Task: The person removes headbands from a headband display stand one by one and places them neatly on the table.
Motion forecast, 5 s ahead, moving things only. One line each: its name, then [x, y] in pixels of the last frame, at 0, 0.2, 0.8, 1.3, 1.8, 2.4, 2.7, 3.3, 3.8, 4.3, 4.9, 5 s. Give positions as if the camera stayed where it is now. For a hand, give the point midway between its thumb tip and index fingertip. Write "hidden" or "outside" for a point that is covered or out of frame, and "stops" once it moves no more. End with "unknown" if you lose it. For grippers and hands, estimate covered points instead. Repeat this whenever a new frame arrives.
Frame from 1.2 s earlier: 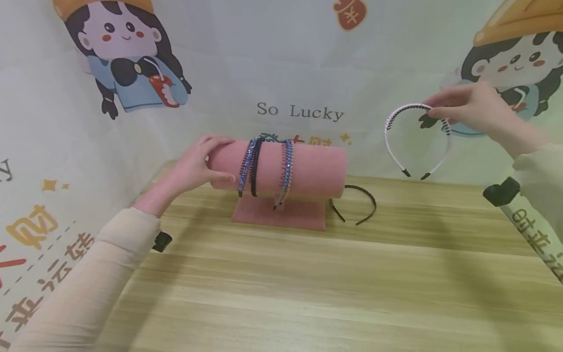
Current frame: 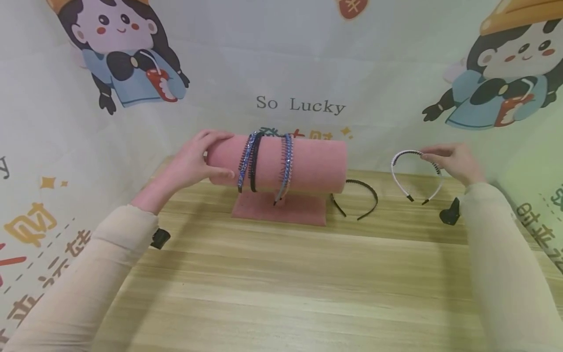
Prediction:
white toothed headband: [412, 153] [409, 157] [399, 176] [400, 182] [401, 186] [401, 187] stops
right hand: [403, 155] [399, 160] [390, 178] [392, 185] [392, 189] [392, 190] [391, 190] [405, 168] [403, 146] [396, 131] [363, 118] [357, 117]

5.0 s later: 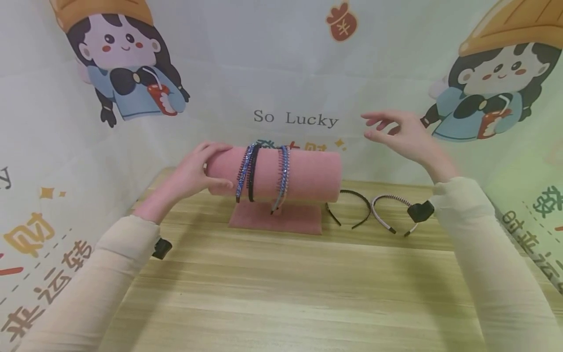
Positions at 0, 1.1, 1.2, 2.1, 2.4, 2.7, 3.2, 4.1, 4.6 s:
thin silver-pink toothed headband: [284, 170] [284, 170] [284, 170] [286, 167] [287, 166] [289, 166] [294, 165] [313, 161] [319, 161]
right hand: [350, 129] [289, 144] [287, 147] [278, 167] [279, 167] [282, 167] [283, 168] [297, 168] [300, 165]

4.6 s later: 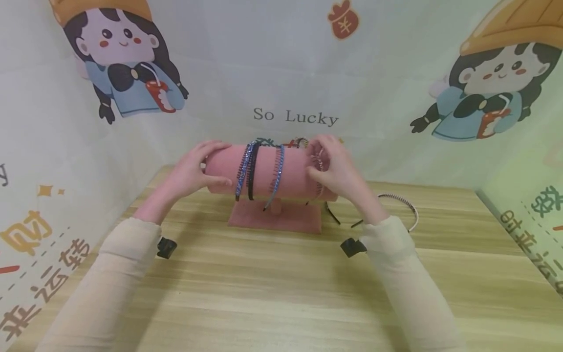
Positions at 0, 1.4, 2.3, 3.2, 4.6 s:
thin silver-pink toothed headband: [319, 159] [343, 122] [358, 92] [414, 69] [474, 118]
right hand: [300, 163] [329, 134] [350, 110] [412, 83] [467, 123]

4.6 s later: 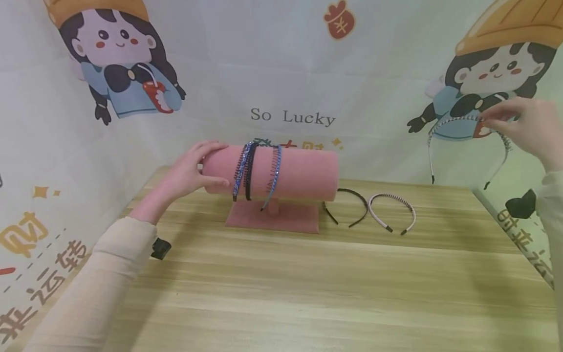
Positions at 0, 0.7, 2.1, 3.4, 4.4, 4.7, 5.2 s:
thin silver-pink toothed headband: [470, 117] [462, 152] [448, 197] [433, 203] stops
right hand: [463, 123] [452, 155] [438, 200] [430, 202] stops

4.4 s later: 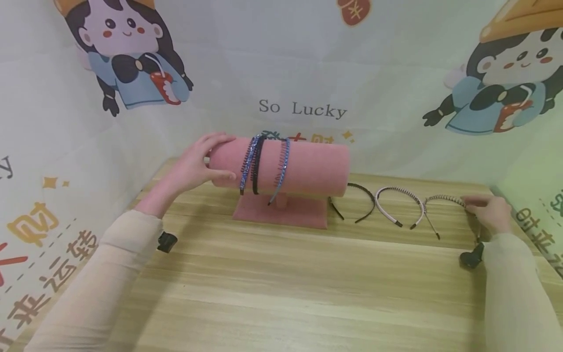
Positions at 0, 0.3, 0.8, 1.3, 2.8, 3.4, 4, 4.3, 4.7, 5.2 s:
right hand: [443, 199] [442, 200] [440, 197] [443, 190] [439, 156] [425, 142] [397, 130] [379, 126] [352, 123] [321, 128]

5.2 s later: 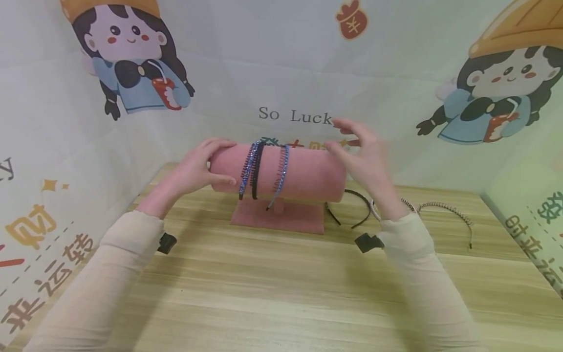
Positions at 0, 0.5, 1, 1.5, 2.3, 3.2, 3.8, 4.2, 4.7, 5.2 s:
light blue rhinestone headband: [285, 165] [285, 165] [285, 165] [285, 165] [285, 163] [287, 162] [288, 160] [293, 160] [300, 159] [308, 157]
right hand: [319, 135] [292, 142] [282, 146] [279, 154] [272, 164] [275, 167] [276, 163] [276, 165] [282, 164] [293, 157]

